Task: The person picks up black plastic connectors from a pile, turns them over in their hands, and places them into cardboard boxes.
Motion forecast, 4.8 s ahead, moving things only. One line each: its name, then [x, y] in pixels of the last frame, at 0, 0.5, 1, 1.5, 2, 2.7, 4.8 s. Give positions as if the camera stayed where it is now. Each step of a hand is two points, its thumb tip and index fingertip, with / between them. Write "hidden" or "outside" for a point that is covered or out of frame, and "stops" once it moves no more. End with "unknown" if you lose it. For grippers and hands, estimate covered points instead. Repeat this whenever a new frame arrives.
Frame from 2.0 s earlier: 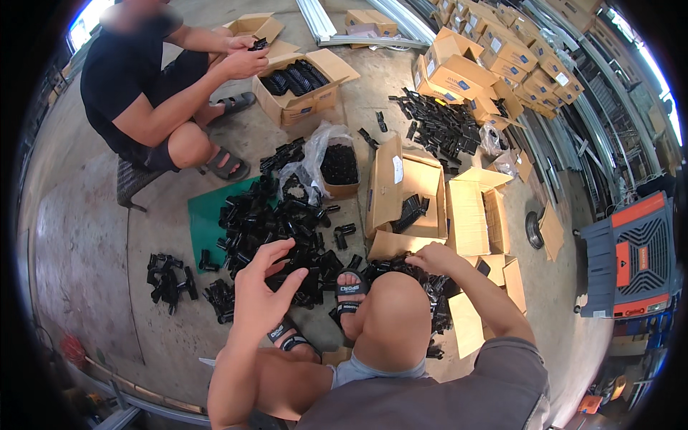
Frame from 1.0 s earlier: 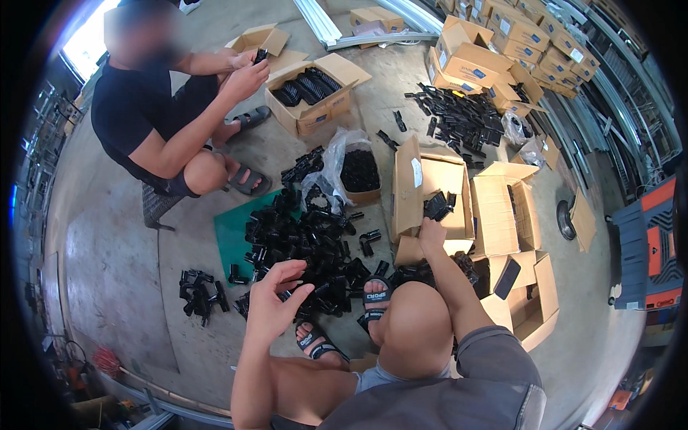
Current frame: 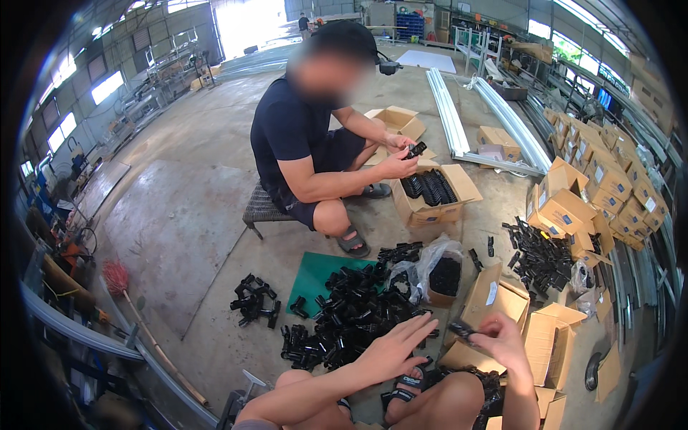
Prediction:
black plastic connector: [462, 330] [379, 311] [392, 306] [389, 304] [387, 311] [388, 323] hidden
left hand: [427, 355]/[435, 319] [387, 323]/[387, 306] [392, 321]/[392, 301] [388, 324]/[383, 286] [394, 334]/[388, 290] [395, 344]/[394, 299] [353, 336]/[364, 310]
right hand: [471, 339]/[482, 328] [383, 312]/[391, 300] [402, 301]/[397, 298] [396, 297]/[398, 305] [391, 308]/[389, 302] [392, 319]/[391, 307] [440, 288]/[443, 284]

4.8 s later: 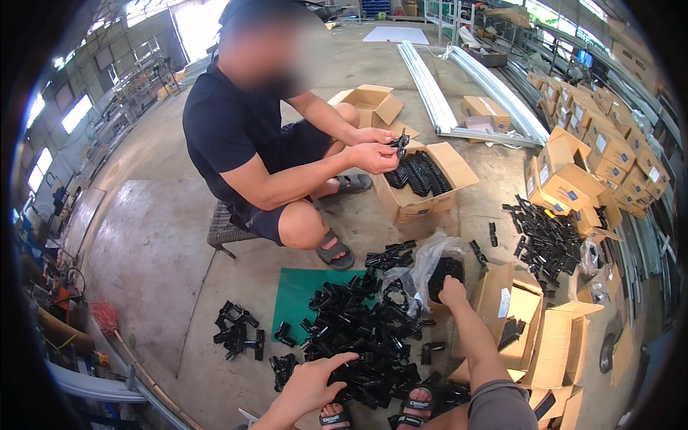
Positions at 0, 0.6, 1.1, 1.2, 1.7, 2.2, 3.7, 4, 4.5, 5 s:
black plastic connector: hidden hidden hidden hidden [349, 378] [320, 366] [325, 339] [344, 357] [346, 369] [350, 370]
left hand: [345, 386]/[355, 356] [350, 381]/[353, 337] [355, 395]/[349, 341] [352, 393]/[347, 340] [351, 390]/[341, 355] [333, 375]/[311, 364] [340, 359]/[317, 347] [359, 376]/[332, 361] [362, 391]/[331, 375] [365, 393]/[335, 375]
right hand: [442, 290]/[445, 285] [397, 347]/[395, 339] [358, 383]/[354, 376] [358, 384]/[355, 380] [359, 378]/[355, 375] [418, 303]/[421, 300] [375, 311]/[372, 304] [373, 362]/[362, 350] [371, 374]/[363, 361] [374, 375]/[370, 362]

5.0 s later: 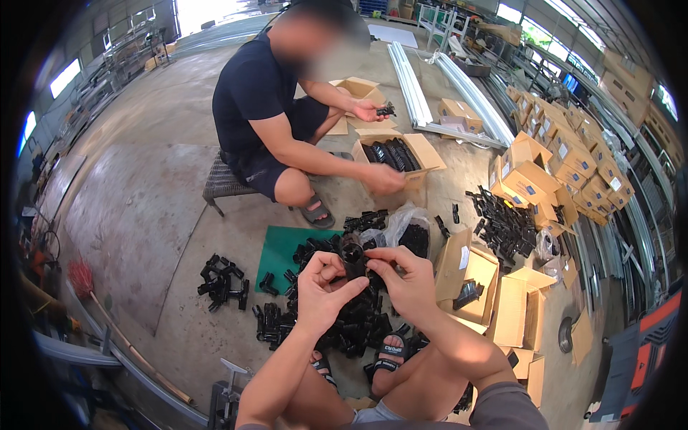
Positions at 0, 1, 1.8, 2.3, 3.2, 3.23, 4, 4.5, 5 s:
black plastic connector: [354, 260] [356, 264] [352, 263] [352, 263] [366, 272] [368, 276] hidden hidden hidden
left hand: [365, 282]/[342, 266] [363, 291]/[343, 273] [360, 289]/[339, 272] [360, 290]/[339, 273] [368, 300]/[353, 282] [369, 304]/[356, 285] [372, 317]/[374, 291] [367, 317]/[367, 290] [358, 316]/[360, 287]
right hand: [372, 263]/[369, 253] [369, 277]/[375, 275] [366, 276]/[369, 262] [367, 274]/[369, 263] [369, 269]/[372, 252] [366, 273]/[367, 256] [462, 314]/[467, 317] [452, 308]/[457, 307] [454, 309]/[456, 308]

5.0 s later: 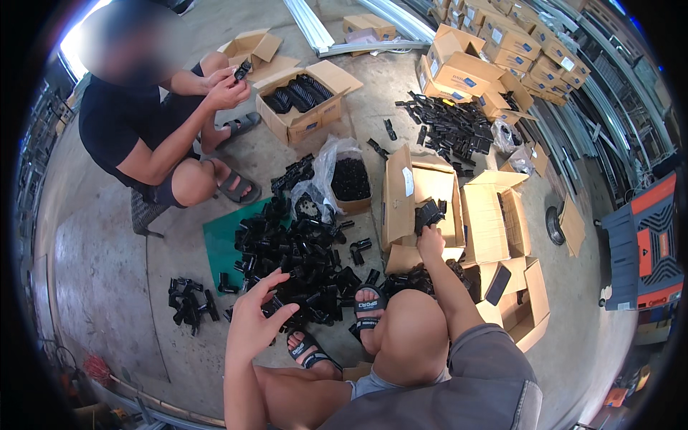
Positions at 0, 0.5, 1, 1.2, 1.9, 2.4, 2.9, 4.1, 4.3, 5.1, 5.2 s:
black plastic connector: [428, 219] [434, 227] [296, 288] [275, 279] [286, 267] [291, 268] [289, 271] [285, 278] [291, 277] [300, 295] [300, 294]
left hand: [295, 308]/[285, 275] [313, 307]/[302, 273] [310, 293]/[296, 268] [282, 286]/[271, 275] [292, 283]/[281, 261] [298, 285]/[285, 259] [300, 293]/[283, 255] [300, 297]/[278, 257] [301, 298]/[282, 259] [311, 318]/[293, 268] [311, 319]/[294, 269]
right hand: [422, 236]/[424, 234] [435, 234]/[441, 232] [281, 274]/[291, 273] [269, 286]/[270, 269] [284, 260]/[277, 252] [288, 274]/[283, 236] [293, 278]/[282, 245] [290, 274]/[289, 252] [296, 275]/[292, 253] [298, 277]/[293, 268] [298, 277]/[293, 270]

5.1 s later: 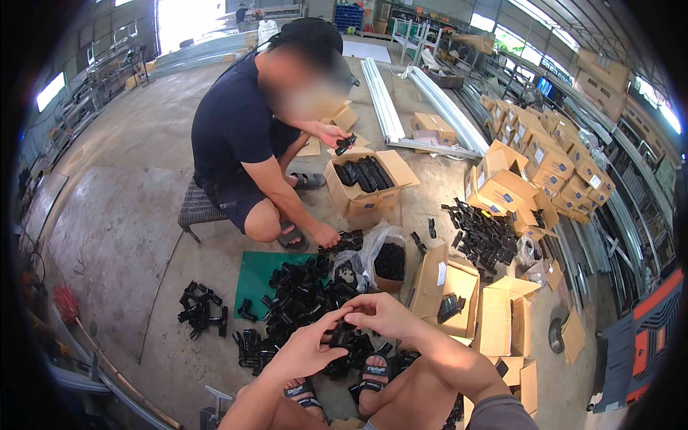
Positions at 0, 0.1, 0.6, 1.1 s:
left hand: [345, 353]/[345, 309] [344, 354]/[345, 310] [346, 349]/[345, 314] [325, 340]/[328, 308]
right hand: [346, 318]/[341, 311] [346, 318]/[340, 312] [350, 303]/[342, 301] [387, 275]/[391, 271]

